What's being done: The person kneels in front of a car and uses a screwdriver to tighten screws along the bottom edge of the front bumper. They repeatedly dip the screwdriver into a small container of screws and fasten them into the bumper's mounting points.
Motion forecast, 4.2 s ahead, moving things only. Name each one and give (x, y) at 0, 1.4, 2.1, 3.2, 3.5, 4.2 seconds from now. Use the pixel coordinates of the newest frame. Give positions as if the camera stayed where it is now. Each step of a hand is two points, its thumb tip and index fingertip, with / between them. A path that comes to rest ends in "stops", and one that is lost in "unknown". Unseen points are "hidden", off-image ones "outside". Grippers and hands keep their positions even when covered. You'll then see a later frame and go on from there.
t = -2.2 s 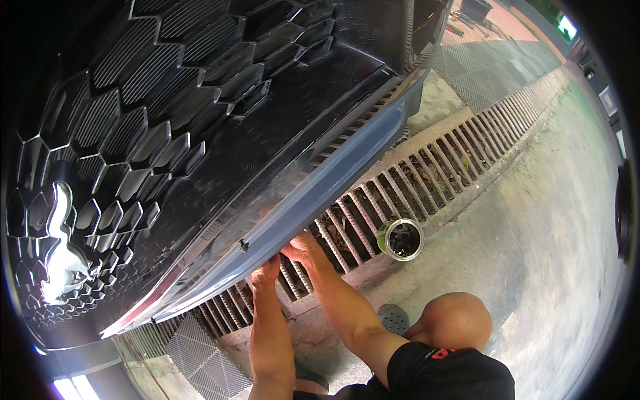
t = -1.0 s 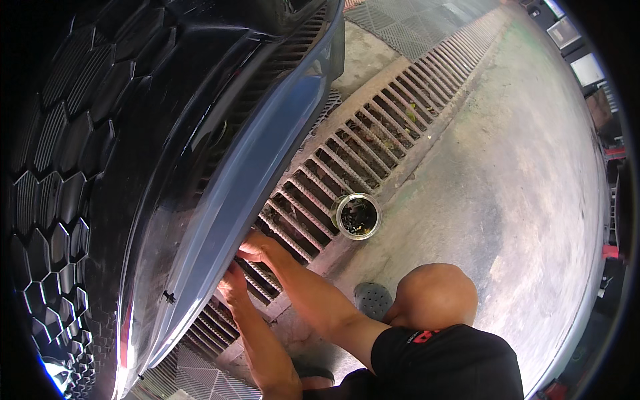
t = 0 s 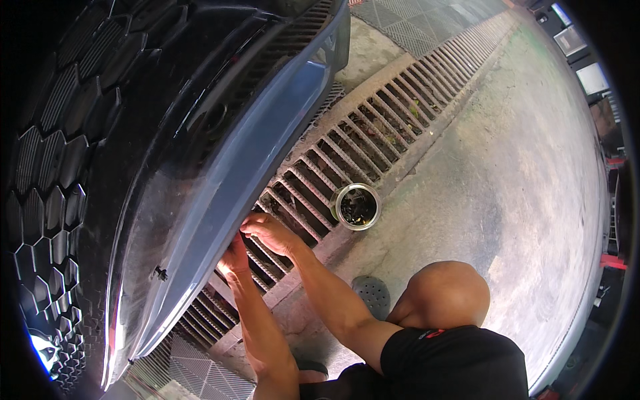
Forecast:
left hand: (209, 237)/(211, 222) (211, 237)/(214, 224) (203, 247)/(206, 234) (202, 253)/(204, 245) (207, 251)/(213, 249) (235, 240)/(233, 231)
right hand: (241, 226)/(233, 221) (243, 232)/(234, 225) (223, 219)/(221, 215) (216, 219)/(211, 217) (220, 230)/(221, 225) (222, 232)/(224, 226)

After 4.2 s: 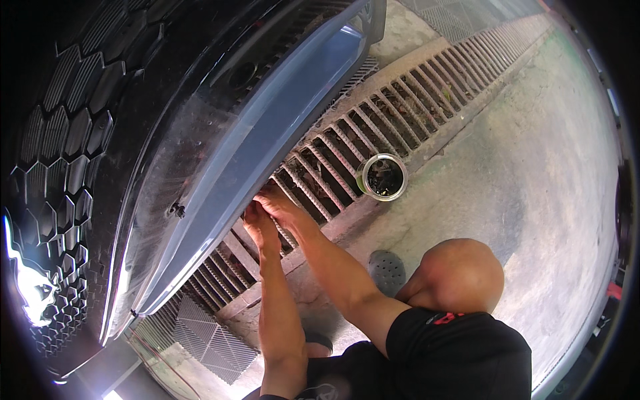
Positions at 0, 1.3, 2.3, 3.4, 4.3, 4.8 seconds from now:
small slim metal hand tool: hidden (259, 201) (271, 186) (245, 219) (251, 246) (254, 258)
left hand: (260, 199)/(260, 190) (267, 204)/(275, 206) (270, 187)/(277, 187) (229, 216)/(229, 208) (225, 181)/(233, 173) (251, 245)/(252, 238)
right hand: (248, 189)/(251, 185) (244, 180)/(249, 184) (245, 172)/(242, 174) (243, 176)/(239, 171) (242, 179)/(238, 178) (239, 181)/(236, 183)

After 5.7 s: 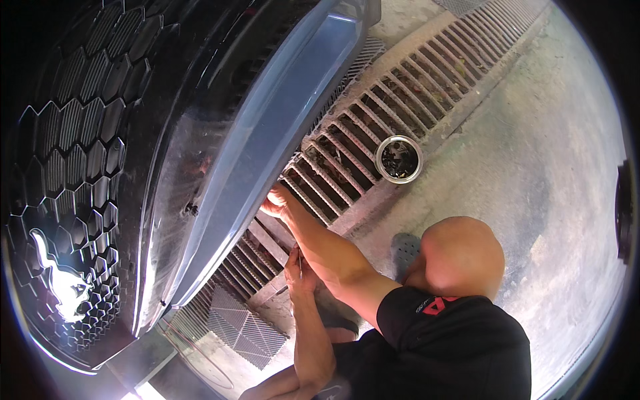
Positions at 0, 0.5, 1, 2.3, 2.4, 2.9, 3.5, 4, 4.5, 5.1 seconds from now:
small slim metal hand tool: (300, 265) (302, 265) (305, 269) (310, 271) (309, 273) (310, 268) stops
left hand: (294, 251)/(300, 243) (295, 250)/(299, 246) (298, 252)/(303, 248) (303, 255)/(308, 250) (303, 257)/(307, 252) (304, 253)/(309, 247) (303, 251)/(309, 246) (303, 249)/(310, 243) (304, 249)/(312, 242) (309, 246)/(316, 239)
right hand: (254, 183)/(247, 181) (256, 174)/(251, 172) stops

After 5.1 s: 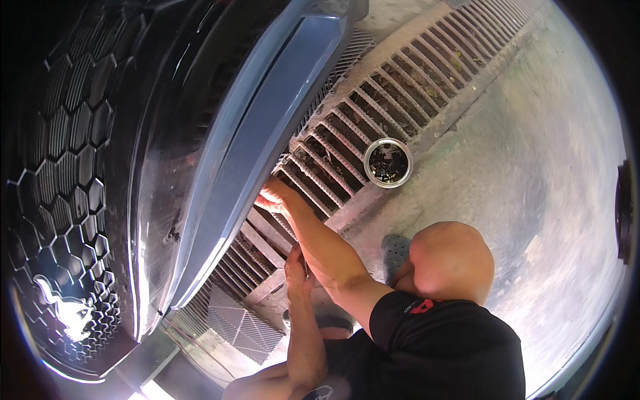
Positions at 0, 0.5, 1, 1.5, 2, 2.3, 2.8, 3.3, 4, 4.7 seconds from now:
gray ribbed plastic floor tile: (240, 325) (240, 325) (240, 325) (240, 325) (240, 326) (245, 353) (267, 386) (232, 385) (201, 371) (201, 371)
small slim metal hand tool: (305, 266) (303, 264) hidden hidden hidden (289, 364) (293, 375) (264, 360) (223, 334) hidden
left hand: (300, 247)/(307, 239) (296, 243)/(303, 237) (282, 267)/(278, 262) (261, 344)/(267, 346) (267, 345)/(278, 344) (274, 366)/(280, 365) (287, 385)/(288, 383) (247, 388)/(251, 387) (203, 329)/(206, 326) (217, 310)/(220, 308)
right hand: (241, 180)/(239, 176) (240, 180)/(241, 175) (389, 157)/(389, 146) (303, 198)/(299, 190) (264, 316)/(268, 300) (252, 341)/(258, 325) (251, 300)/(254, 293) (263, 274)/(265, 270) (215, 244)/(212, 244) (204, 250)/(196, 246)

